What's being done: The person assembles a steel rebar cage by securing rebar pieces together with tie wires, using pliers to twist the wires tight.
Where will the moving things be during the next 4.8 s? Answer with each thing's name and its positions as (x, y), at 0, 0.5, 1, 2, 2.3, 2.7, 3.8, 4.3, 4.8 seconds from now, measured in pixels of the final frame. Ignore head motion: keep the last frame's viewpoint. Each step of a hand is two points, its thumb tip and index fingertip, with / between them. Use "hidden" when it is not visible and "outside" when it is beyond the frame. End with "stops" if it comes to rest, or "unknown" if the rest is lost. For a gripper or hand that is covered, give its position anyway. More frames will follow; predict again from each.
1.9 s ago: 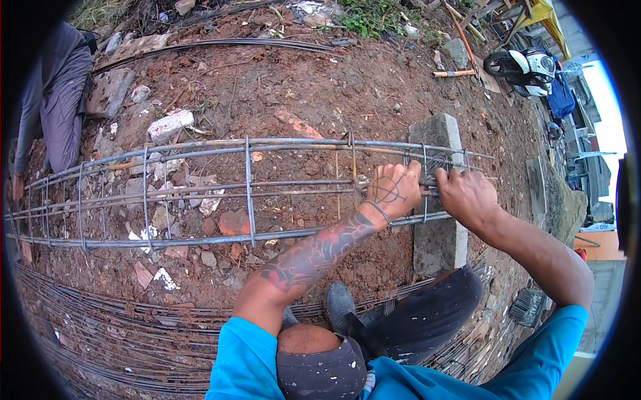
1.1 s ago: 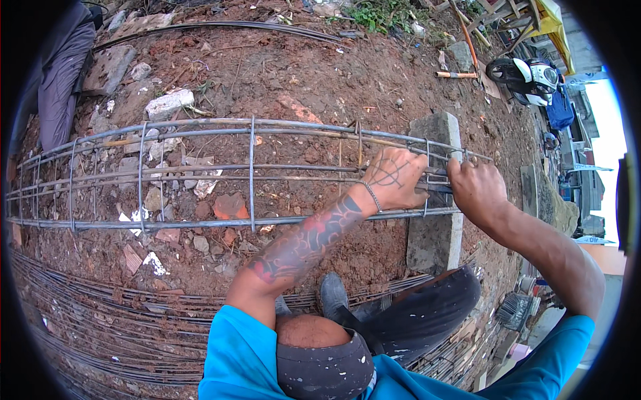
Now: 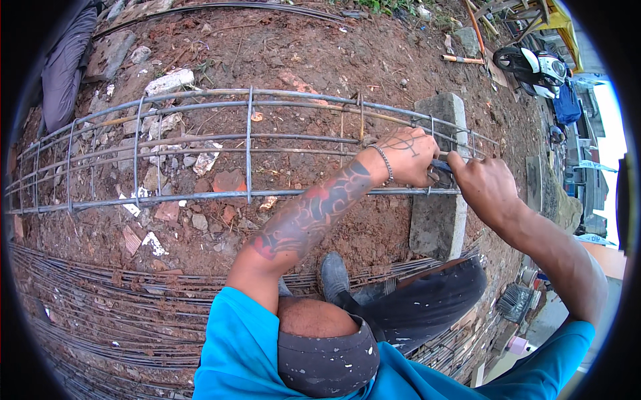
long steel pliers with blue grips: (429, 162) (429, 147) (450, 208) (478, 256) (508, 264) stops
bundle of thin tie wires: hidden hidden hidden (458, 169) (471, 163) (450, 144) (443, 163) (423, 174) (417, 191)
left hand: (431, 172)/(426, 157) (436, 159)/(431, 139) (452, 213)/(452, 199) (464, 167)/(463, 168) (479, 170)/(470, 167) (449, 162)/(445, 159) (445, 181)/(440, 173) (425, 184)/(419, 173) (431, 186)/(425, 194)
right hand: (465, 181)/(465, 170) (471, 148)/(469, 135) (473, 214)/(481, 204) (453, 245)/(465, 238) (458, 220)/(457, 203) (457, 204)/(455, 194) (476, 184)/(461, 175) (472, 185)/(458, 183) (470, 186)/(458, 185)

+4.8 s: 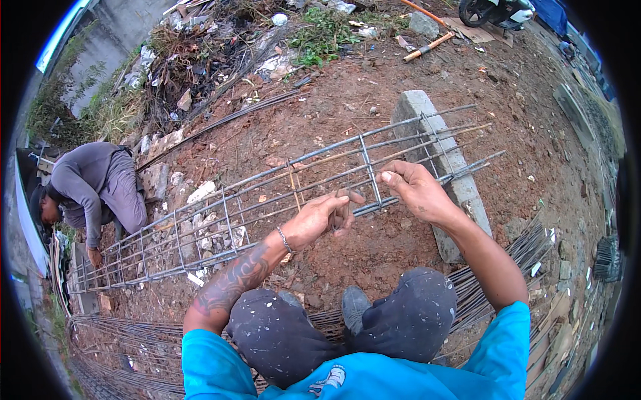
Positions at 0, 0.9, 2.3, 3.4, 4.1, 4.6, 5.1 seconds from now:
bundle of thin tie wires: (339, 208) (322, 207) hidden hidden hidden hidden hidden
single thin tie wire: (377, 180) (333, 152) (330, 198) (296, 284) hidden hidden (274, 261)
left hand: (347, 197)/(358, 206) (327, 201)/(326, 200) (248, 261)/(233, 240) (243, 258)/(241, 233) outside outside/(219, 392) (163, 298)/(163, 293)
right hand: (388, 176)/(384, 181) (336, 144)/(332, 145) (332, 197)/(331, 197) (300, 284)/(303, 285) (297, 261)/(300, 259) (296, 279)/(299, 278) (273, 260)/(271, 261)

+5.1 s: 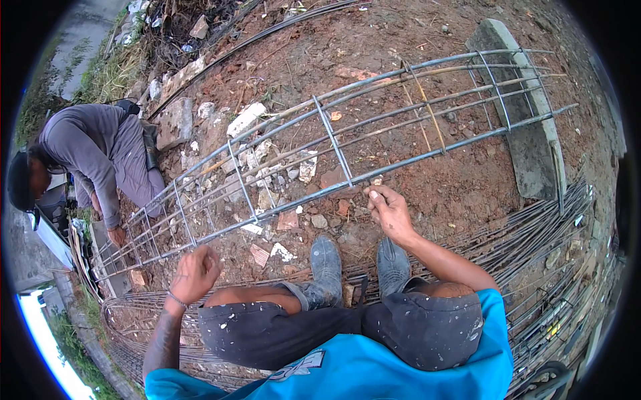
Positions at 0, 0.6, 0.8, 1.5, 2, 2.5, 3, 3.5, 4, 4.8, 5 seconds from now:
single thin tie wire: (369, 192) (349, 182) (344, 186) (344, 187) (344, 182) (344, 183) (343, 183) (347, 182) (346, 186) (345, 184) (340, 178)
left hand: (217, 272)/(214, 265) (346, 163)/(344, 158) (342, 165)/(339, 162) (325, 210)/(341, 194) (330, 183)/(338, 183) (340, 196)/(345, 193) (335, 178)/(328, 174) (341, 188)/(335, 186) (339, 185)/(339, 176) (347, 201)/(347, 187) (354, 201)/(349, 185)
right hand: (369, 191)/(363, 192) (353, 182)/(350, 177) (348, 187)/(349, 179) (349, 190)/(351, 183) (345, 186)/(350, 182) (345, 188)/(351, 186) (346, 188)/(351, 184) (351, 190)/(359, 189) (351, 190)/(354, 185) (371, 191)/(374, 189) (356, 176)/(362, 174)

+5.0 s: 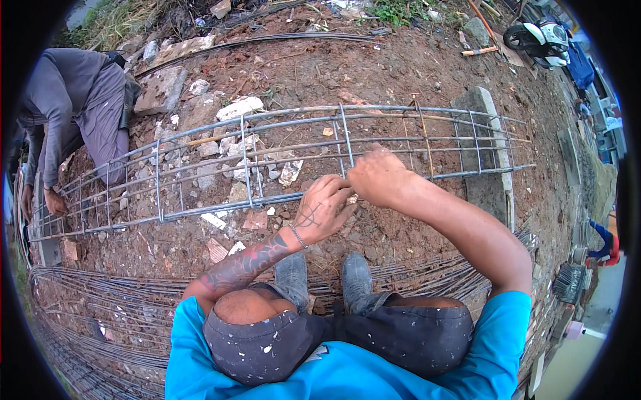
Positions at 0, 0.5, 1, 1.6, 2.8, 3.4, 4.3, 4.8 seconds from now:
long steel pliers with blue grips: (510, 212) (510, 212) (510, 212) (510, 212) (507, 215) (405, 223) (369, 226) (365, 230)
bundle of thin tie wires: hidden hidden hidden (322, 220) (321, 184) (327, 216) hidden hidden
single thin tie wire: (351, 182) (335, 170) (351, 186) stops
left hand: (352, 207)/(352, 191) (360, 187)/(352, 180) (348, 191)/(350, 186) (330, 202)/(348, 193) (325, 183)/(321, 178) (349, 176)/(344, 186) (352, 213)/(349, 191) (349, 214)/(348, 193)
right hand: (363, 184)/(367, 184) (347, 179)/(345, 172) (355, 202)/(360, 188) (361, 201)/(358, 190) (502, 234)/(509, 230) (430, 260)/(419, 249) (391, 255)/(390, 247) (382, 265)/(378, 254)

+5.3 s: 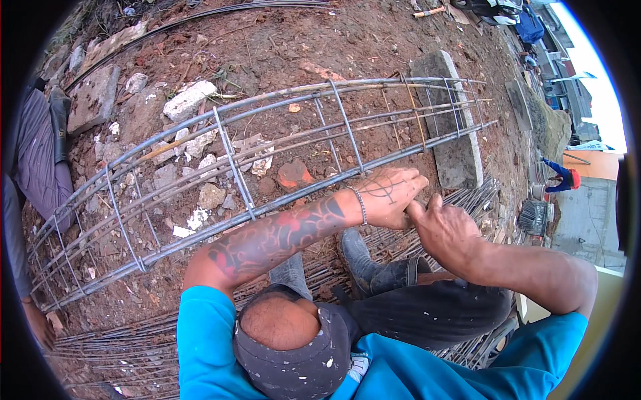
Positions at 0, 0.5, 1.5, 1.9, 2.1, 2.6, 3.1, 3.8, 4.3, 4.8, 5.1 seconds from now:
long steel pliers with blue grips: (413, 208) (413, 205) (403, 201) (403, 199) (406, 196) (412, 211) (380, 211) (384, 208) (399, 217) (402, 217) (403, 198)
left hand: (406, 214)/(418, 184) (409, 206)/(402, 192) (355, 163)/(348, 168) (356, 162)/(347, 170) (391, 190)/(387, 162) (417, 219)/(417, 208) (358, 158)/(344, 174) (393, 195)/(386, 166) (410, 218)/(411, 212) (407, 228)/(413, 218) (424, 236)/(434, 200)
right hand: (427, 227)/(426, 212) (427, 234)/(441, 237) (423, 220)/(425, 219) (421, 222)/(430, 225) (432, 220)/(437, 214) (414, 234)/(417, 231) (388, 239)/(397, 241) (391, 223)/(397, 214) (408, 252)/(410, 245) (411, 252)/(416, 252) (439, 223)/(442, 219)

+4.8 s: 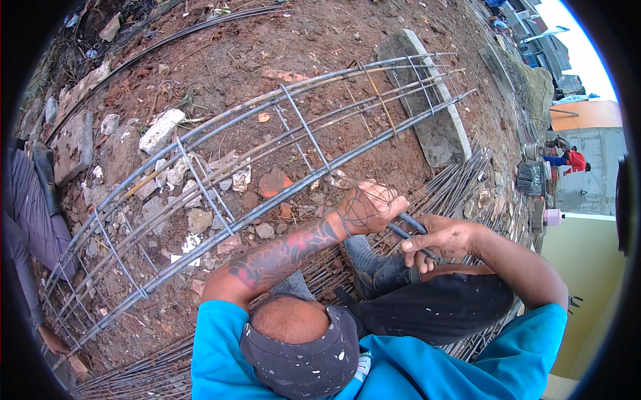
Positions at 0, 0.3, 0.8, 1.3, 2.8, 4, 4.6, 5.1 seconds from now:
long steel pliers with blue grips: (386, 210) (385, 191) (396, 192) (410, 191) (382, 238) hidden hidden (461, 214)
bundle of thin tie wires: hidden hidden hidden hidden (367, 197) (337, 159) (334, 162) (351, 206)
left hand: (394, 220)/(398, 209) (411, 226)/(414, 187) (395, 201)/(388, 191) (393, 195)/(395, 184) (375, 202)/(364, 208) (335, 137)/(351, 144) (333, 144)/(341, 155) (353, 203)/(333, 227)
right hand: (399, 245)/(407, 243) (426, 209)/(429, 204) (419, 218)/(428, 198) (419, 212)/(417, 202) (408, 236)/(387, 224) (350, 193)/(344, 192) (374, 181)/(365, 177) (416, 166)/(410, 160)

